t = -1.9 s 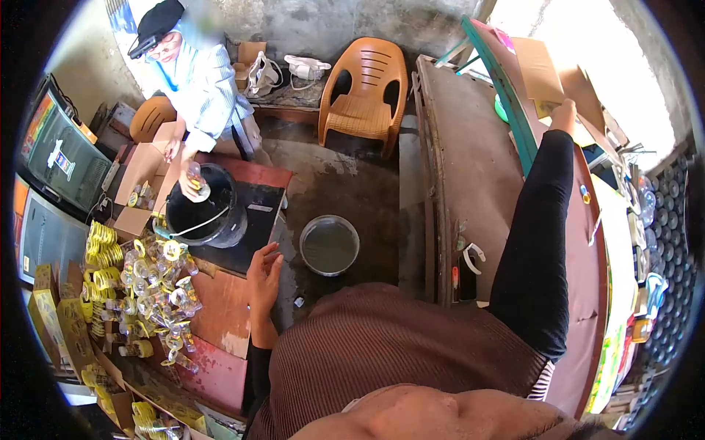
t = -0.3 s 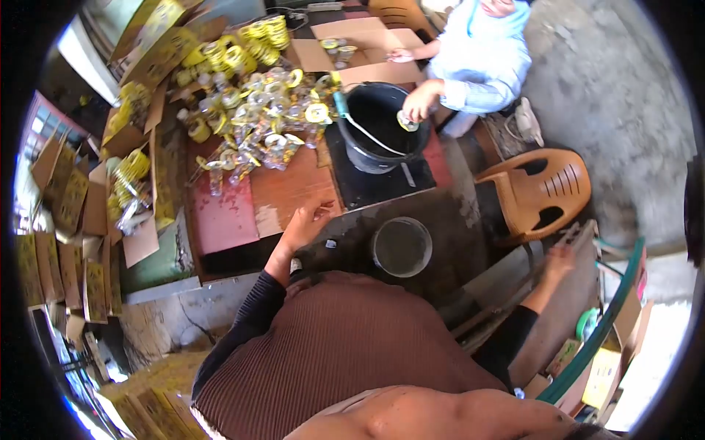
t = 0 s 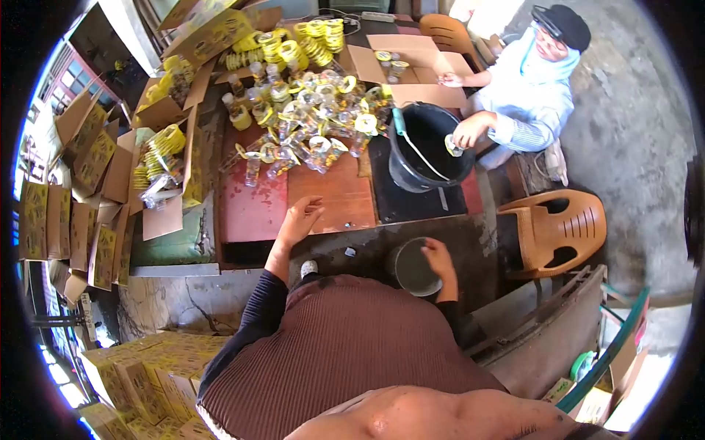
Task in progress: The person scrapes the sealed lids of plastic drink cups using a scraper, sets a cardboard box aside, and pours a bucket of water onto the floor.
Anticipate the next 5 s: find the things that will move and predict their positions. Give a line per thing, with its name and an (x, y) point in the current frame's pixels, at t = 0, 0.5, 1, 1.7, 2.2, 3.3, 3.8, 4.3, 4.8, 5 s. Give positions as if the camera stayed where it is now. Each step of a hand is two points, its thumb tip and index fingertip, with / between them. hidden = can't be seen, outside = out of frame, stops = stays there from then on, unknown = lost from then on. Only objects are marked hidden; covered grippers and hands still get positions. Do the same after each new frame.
clear plastic cup with yellow rim: (252, 168) (252, 168) (251, 167) (260, 155) stops
left hand: (321, 207)/(320, 194) (246, 203)/(245, 198) (257, 182)/(249, 169) (266, 176)/(254, 163) (256, 197)/(251, 184) (266, 235)/(262, 226) (264, 254)/(259, 245) (288, 234)/(286, 225) (323, 222)/(329, 214) (337, 230)/(344, 224)
right hand: (423, 246)/(426, 237) (380, 248)/(386, 240) (351, 263)/(357, 256) (346, 268)/(353, 261) (353, 236)/(358, 228) (425, 143)/(425, 145) (456, 134)/(448, 141) (421, 171)/(437, 151) (368, 326)/(373, 325) (350, 344)/(354, 344)

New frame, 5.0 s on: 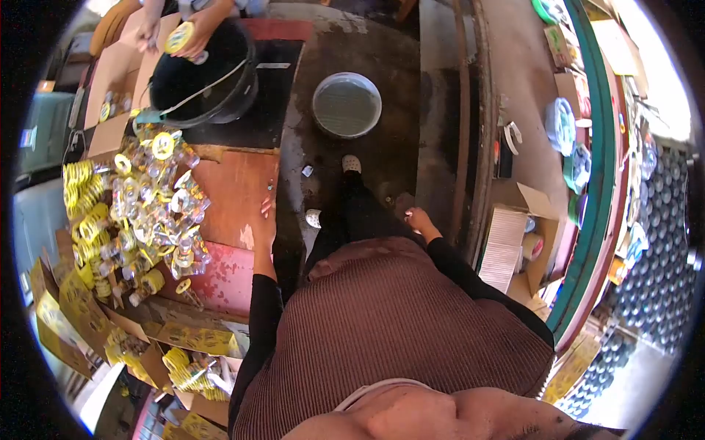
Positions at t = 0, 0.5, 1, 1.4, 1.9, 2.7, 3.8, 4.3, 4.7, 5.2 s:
left hand: (272, 203)/(267, 193) (322, 228)/(321, 228) (345, 192)/(344, 191) (339, 145)/(334, 146) (365, 103)/(360, 107) (368, 81)/(367, 87) outside (382, 17)/(384, 28) (386, 22)/(388, 27) (390, 29)/(391, 29)
right hand: (404, 214)/(405, 210) (404, 189)/(405, 191) (418, 173)/(417, 175) (430, 128)/(430, 132) (426, 54)/(426, 58) (368, 7)/(368, 8) (363, 1)/(361, 1) (351, 67)/(350, 64) (347, 86)/(344, 85) (347, 52)/(338, 55)

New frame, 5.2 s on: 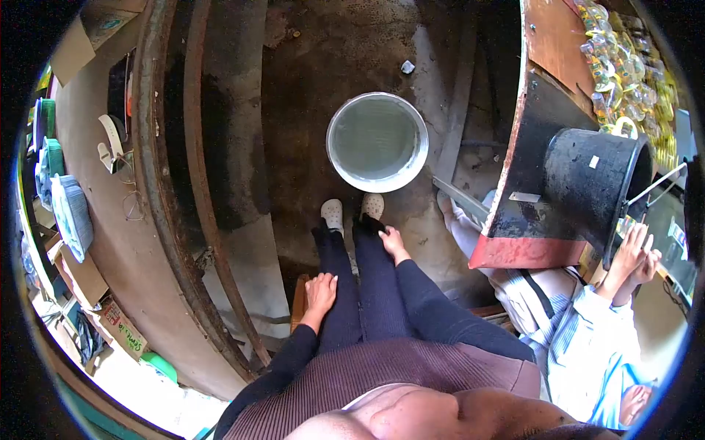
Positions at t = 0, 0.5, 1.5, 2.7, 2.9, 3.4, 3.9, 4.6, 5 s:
left hand: (334, 276)/(332, 275) (368, 250)/(366, 245) (358, 308)/(349, 303) (352, 324)/(347, 316) (356, 332)/(351, 328) (303, 265)/(303, 261) (303, 273)/(315, 271) (315, 304)/(307, 298) (308, 327)/(308, 319)
right hand: (377, 228)/(386, 222) (390, 239)/(393, 239) (414, 318)/(410, 328) (409, 322)/(406, 317) (421, 344)/(415, 339) (371, 261)/(370, 253) (390, 267)/(380, 257) (383, 288)/(379, 275) (401, 329)/(388, 315)

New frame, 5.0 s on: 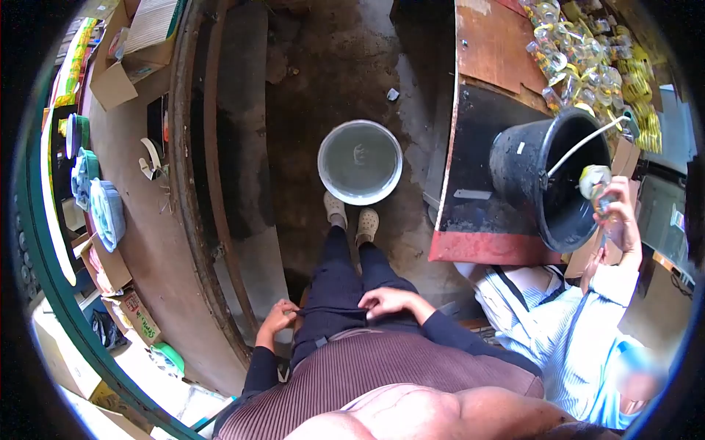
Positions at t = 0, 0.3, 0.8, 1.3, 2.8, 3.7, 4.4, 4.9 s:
white plastic bucket: (359, 162) (359, 162) (361, 163) (356, 125) (332, 116) (321, 127) stops
left hand: (295, 312)/(297, 306) (328, 258)/(325, 248) (330, 256)/(324, 246) (324, 253)/(318, 243) (332, 258)/(322, 249) (336, 272)/(326, 265) (331, 262)/(320, 250) (339, 274)/(328, 260)
right hand: (369, 314)/(360, 303) (359, 219)/(362, 220) (360, 198)/(366, 194) (360, 158)/(360, 157) (332, 98)/(336, 102) (280, 113)/(291, 117) (423, 203)/(427, 184) (433, 208)/(446, 185)

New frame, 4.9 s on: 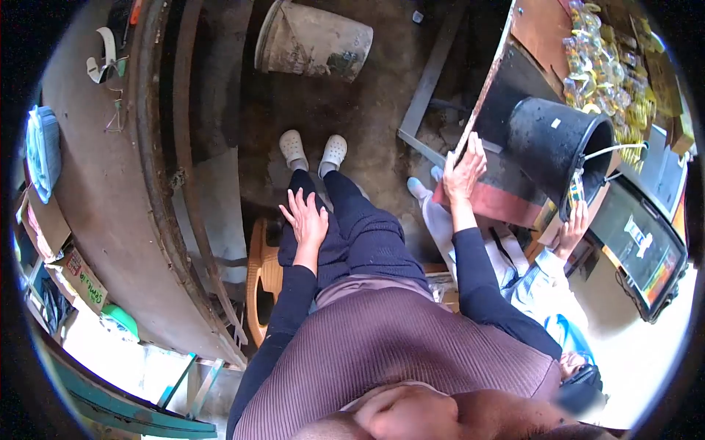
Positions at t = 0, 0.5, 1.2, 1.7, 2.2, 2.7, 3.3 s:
left hand: (323, 208)/(311, 191) (312, 238)/(302, 222) (301, 249)/(296, 233) (300, 250)/(296, 235) (289, 234)/(285, 220) (152, 122)/(124, 105) unknown
right hand: (450, 151)/(474, 131) (445, 145)/(473, 130) (446, 145)/(472, 130) (446, 146)/(473, 131) (446, 147)/(474, 131) (446, 146)/(474, 132) (331, 83)/(333, 59)

